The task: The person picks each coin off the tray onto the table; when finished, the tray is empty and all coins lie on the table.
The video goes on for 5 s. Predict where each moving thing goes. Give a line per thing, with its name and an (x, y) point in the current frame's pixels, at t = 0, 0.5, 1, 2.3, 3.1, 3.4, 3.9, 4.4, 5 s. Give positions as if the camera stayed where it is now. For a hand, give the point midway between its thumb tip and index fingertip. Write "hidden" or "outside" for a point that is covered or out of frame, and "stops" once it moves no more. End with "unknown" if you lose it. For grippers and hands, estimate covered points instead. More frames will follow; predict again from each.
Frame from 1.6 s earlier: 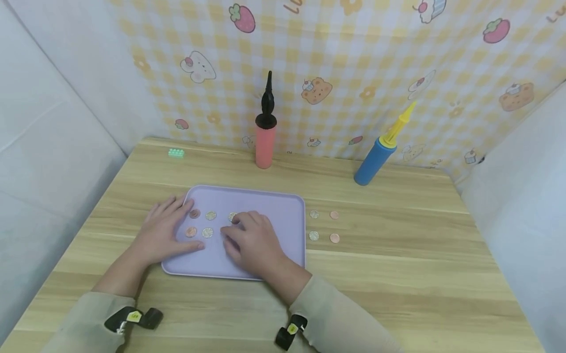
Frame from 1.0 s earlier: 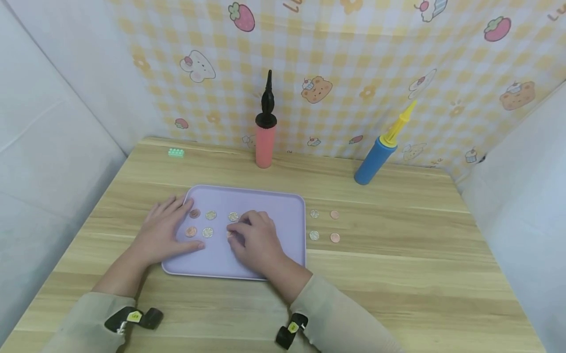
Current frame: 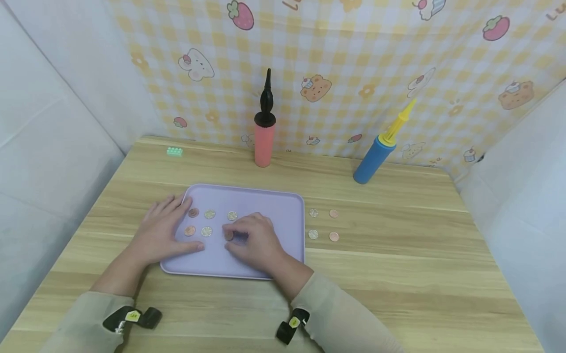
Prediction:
copper coin: (229, 235) (234, 225) (240, 225) (321, 214) (358, 211) (358, 213) hidden hidden hidden
right hand: (219, 239) (228, 225) (231, 229) (316, 218) (353, 213) (354, 214) (353, 213) (353, 211) (316, 210)

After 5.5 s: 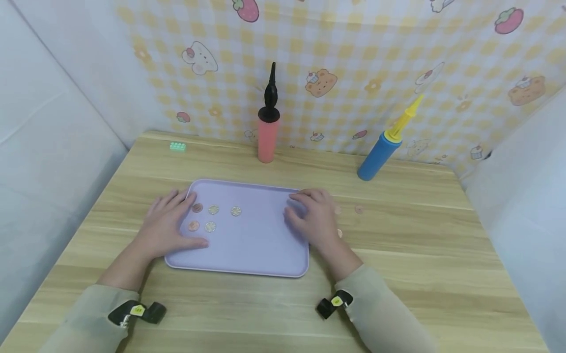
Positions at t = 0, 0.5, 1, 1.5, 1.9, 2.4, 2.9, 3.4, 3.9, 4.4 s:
right hand: (284, 204) (248, 212) (228, 217) (229, 219) (230, 219) (231, 221) (231, 219) (231, 221) (230, 219) (235, 219)

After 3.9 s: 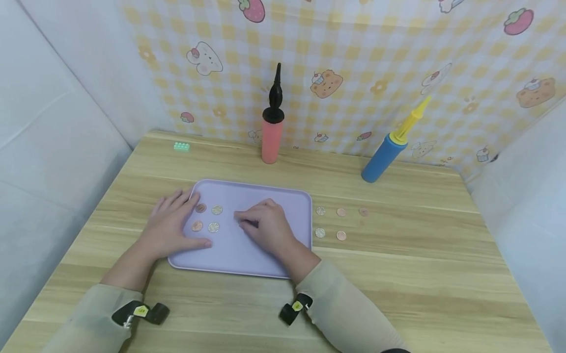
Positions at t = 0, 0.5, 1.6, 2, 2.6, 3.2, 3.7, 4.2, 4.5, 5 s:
silver coin: hidden (244, 219) (241, 222) (239, 224) (238, 228) (243, 218) (242, 223) (256, 227) (267, 230) (291, 236)
right hand: (233, 220) (239, 220) (234, 221) (237, 223) (232, 228) (235, 219) (234, 225) (247, 230) (259, 233) (283, 238)

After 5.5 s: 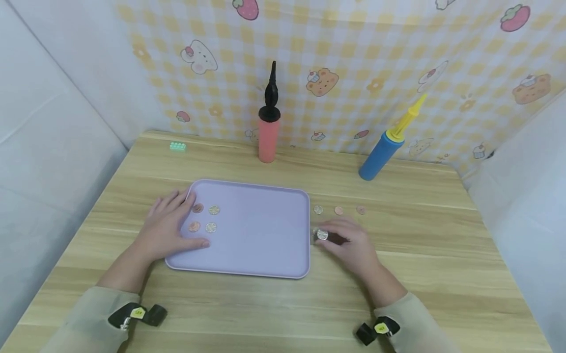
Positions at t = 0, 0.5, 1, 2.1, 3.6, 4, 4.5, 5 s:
silver coin: (322, 234) (355, 234) (361, 234) hidden (363, 236) stops
right hand: (315, 237) (349, 237) (358, 237) (359, 236) (231, 241) (207, 233) stops

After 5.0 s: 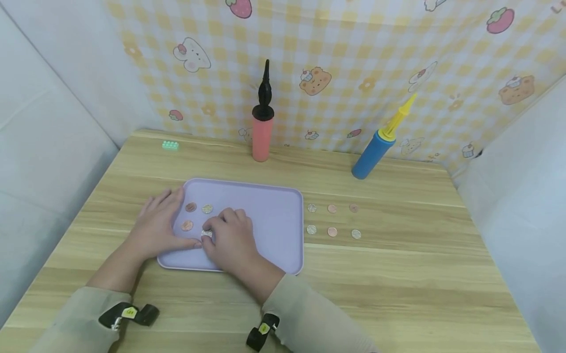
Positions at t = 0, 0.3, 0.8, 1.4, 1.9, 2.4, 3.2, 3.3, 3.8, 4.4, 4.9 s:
silver coin: (206, 233) (208, 235) (208, 230) (208, 224) (213, 216) (209, 230) (227, 235) (228, 235) (241, 235) (258, 236) (287, 233)
right hand: (199, 235) (198, 238) (192, 238) (198, 225) (205, 217) (200, 232) (217, 238) (218, 239) (232, 239) (251, 239) (280, 235)

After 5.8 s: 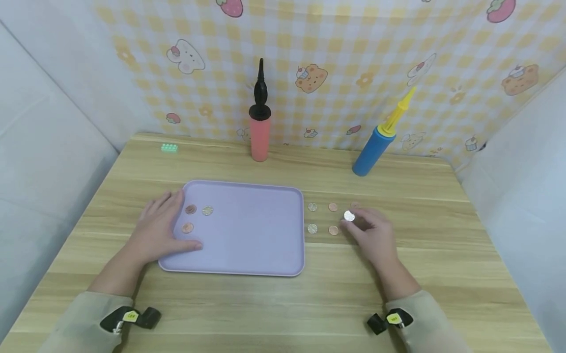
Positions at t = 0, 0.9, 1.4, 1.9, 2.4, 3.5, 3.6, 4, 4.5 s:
silver coin: (349, 216) (375, 209) hidden hidden hidden (375, 211) stops
right hand: (344, 218) (374, 208) (374, 208) (353, 212) (352, 214) (275, 213) (265, 216) (226, 226) (200, 217)

